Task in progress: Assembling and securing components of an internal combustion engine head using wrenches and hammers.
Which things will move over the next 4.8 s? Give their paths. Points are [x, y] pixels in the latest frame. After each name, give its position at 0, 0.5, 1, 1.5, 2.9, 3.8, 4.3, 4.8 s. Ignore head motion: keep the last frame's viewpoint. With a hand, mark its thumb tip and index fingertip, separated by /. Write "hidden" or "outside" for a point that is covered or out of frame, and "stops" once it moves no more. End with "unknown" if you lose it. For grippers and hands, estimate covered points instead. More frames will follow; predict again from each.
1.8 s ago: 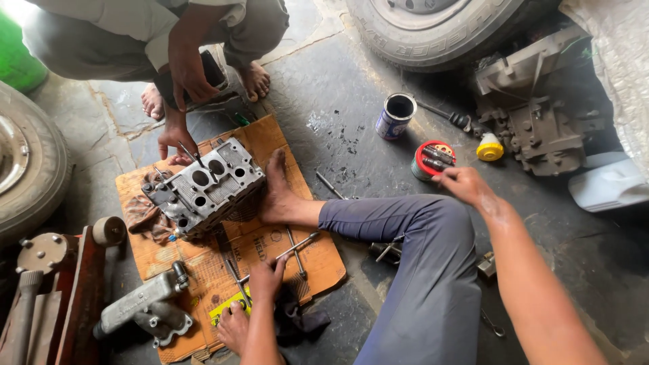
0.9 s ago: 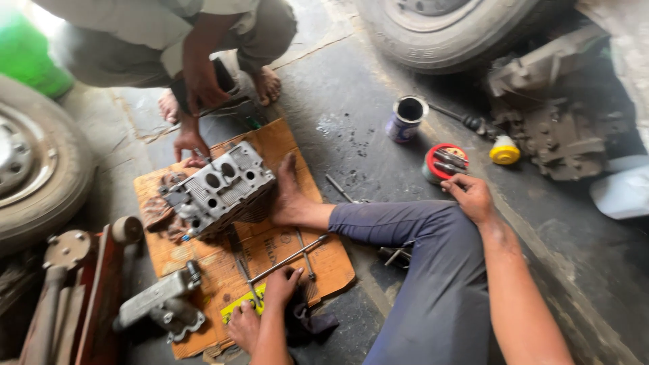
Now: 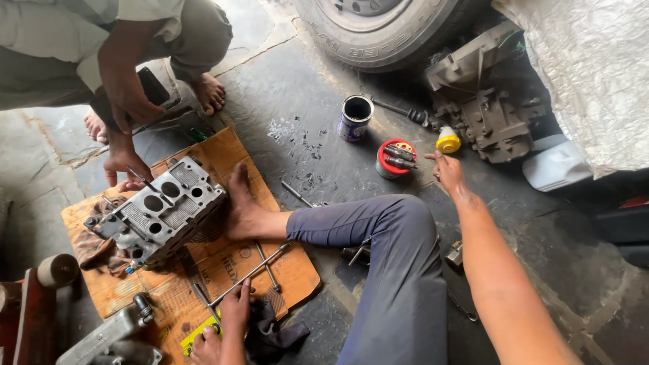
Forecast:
left hand: [248, 280]/[252, 289] [251, 280]/[255, 289] [226, 234]/[245, 232] [286, 256]/[284, 244] [273, 266]/[271, 285] [215, 218]/[238, 240] [261, 248]/[280, 260] [261, 257]/[270, 268]
right hand: [437, 150]/[425, 155] [425, 150]/[420, 157] [409, 158]/[367, 170] [264, 280]/[272, 265] [293, 229]/[300, 223] [297, 231]/[306, 226] [266, 274]/[268, 269] [260, 202]/[249, 210]

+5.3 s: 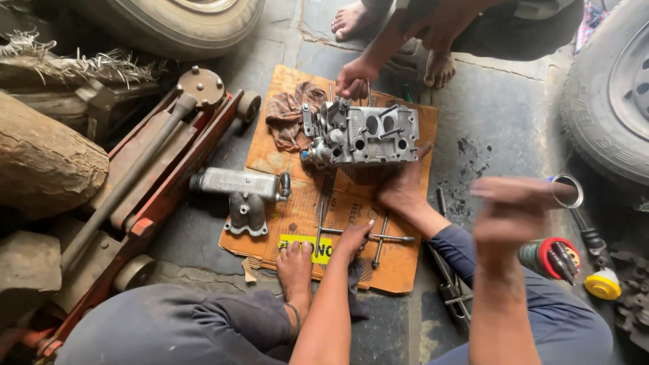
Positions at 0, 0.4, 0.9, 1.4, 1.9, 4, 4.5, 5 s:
dark blue rag: [356, 289] [356, 289] [356, 289] [359, 271] [358, 280] [380, 266] [375, 257] [368, 270]
right hand: [505, 193]/[486, 191] [396, 224]/[394, 216] [377, 272]/[372, 261] [365, 281]/[362, 272] [369, 289]/[363, 275] [423, 170]/[451, 129] [474, 136]/[417, 125] [439, 142]/[412, 136]

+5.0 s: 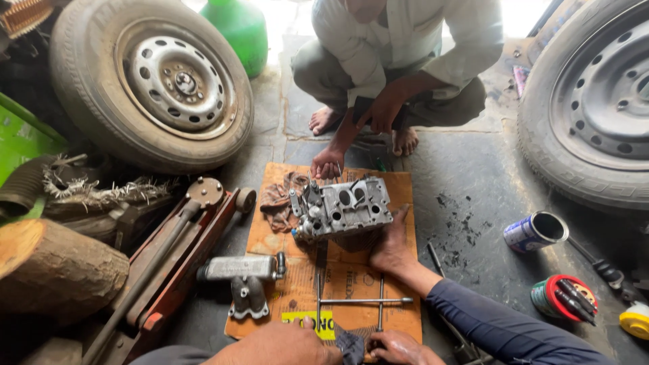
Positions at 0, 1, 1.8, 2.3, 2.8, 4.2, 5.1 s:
dark blue rag: [352, 346] [345, 359] [407, 305] [367, 323] [363, 329] stops
left hand: outside outside/[288, 349] [313, 327]/[292, 305] [257, 327]/[275, 326] [319, 275]/[320, 269] [303, 281]/[308, 277] [310, 254]/[305, 246]
right hand: [391, 211]/[373, 208] [362, 341]/[361, 335] [415, 290]/[404, 287] [371, 314]/[364, 301] [354, 306]/[354, 302] [377, 303]/[375, 292] [366, 302]/[367, 290]

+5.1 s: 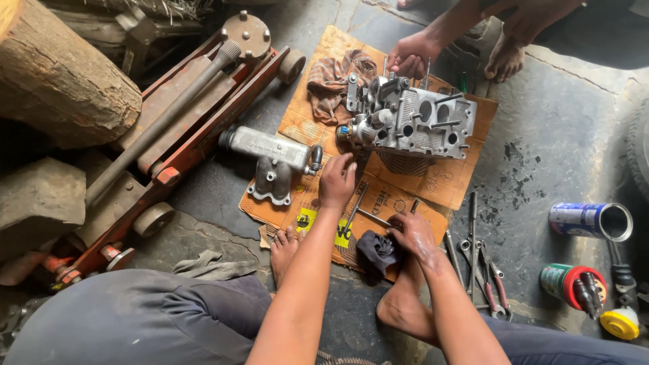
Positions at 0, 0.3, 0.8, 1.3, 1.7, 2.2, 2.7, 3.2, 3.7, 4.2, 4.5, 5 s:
large silver spanner: hidden hidden hidden [480, 281] [481, 297] [540, 329] [448, 232] [330, 110] [344, 117] [342, 103] stops
left hand: [356, 166]/[353, 155] [347, 134]/[341, 122] [365, 163]/[357, 163] [362, 224]/[367, 213] [353, 227]/[354, 219] [359, 211]/[353, 207] [331, 161]/[334, 161] [317, 136]/[322, 126] [333, 140]/[333, 129] [338, 142]/[333, 132] [338, 143]/[334, 132] [320, 100]/[313, 90]
right hand: [388, 231]/[392, 220] [391, 230]/[394, 222] [586, 231]/[578, 215] [488, 317]/[497, 306] [495, 324]/[501, 311] [543, 346]/[542, 327] unknown

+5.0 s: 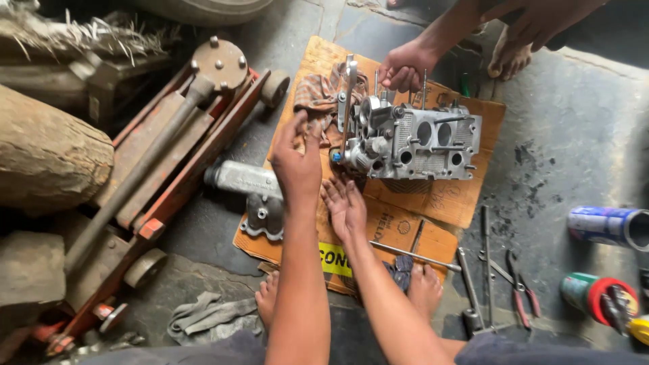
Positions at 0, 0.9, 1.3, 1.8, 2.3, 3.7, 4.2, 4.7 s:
large silver spanner: [348, 106] [335, 126] [324, 126] [322, 112] [335, 120] [372, 114] [368, 97] [385, 68]
left hand: [322, 130]/[313, 117] [431, 2]/outside [422, 17]/outside [366, 25]/outside [336, 138]/[337, 142] [358, 154]/[360, 134] [363, 153]/[362, 136] [360, 153]/[356, 143]
right hand: [346, 184]/[337, 172] [349, 152]/[337, 144] [348, 152]/[338, 140] [333, 159]/[328, 151] [330, 163]/[328, 159] [355, 73]/[349, 36] [348, 49]/[345, 24] [347, 77]/[340, 74]

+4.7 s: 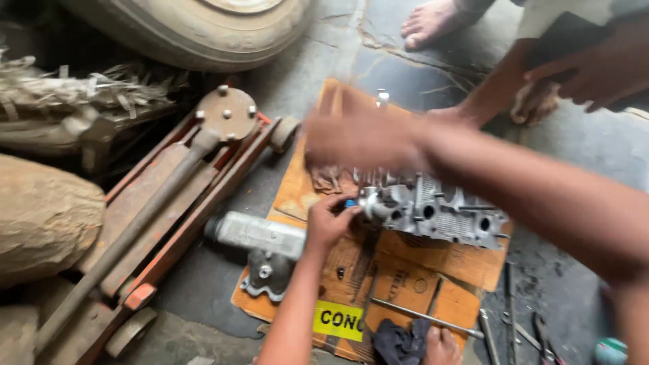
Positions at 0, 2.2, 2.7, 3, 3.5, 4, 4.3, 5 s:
large silver spanner: [377, 127] hidden [313, 99] [334, 108] [343, 101] [349, 106] stops
wooden-handled hammer: hidden outside hidden hidden hidden [377, 147] [423, 149] [464, 182]
left hand: [355, 209]/[351, 198] [312, 167]/[316, 160] [320, 154]/[319, 158] [336, 160]/[334, 156] [337, 145]/[334, 150] [339, 147]/[337, 152] [341, 148]/[338, 157] [338, 148]/[337, 158]
right hand: [340, 150]/[334, 145] outside unknown

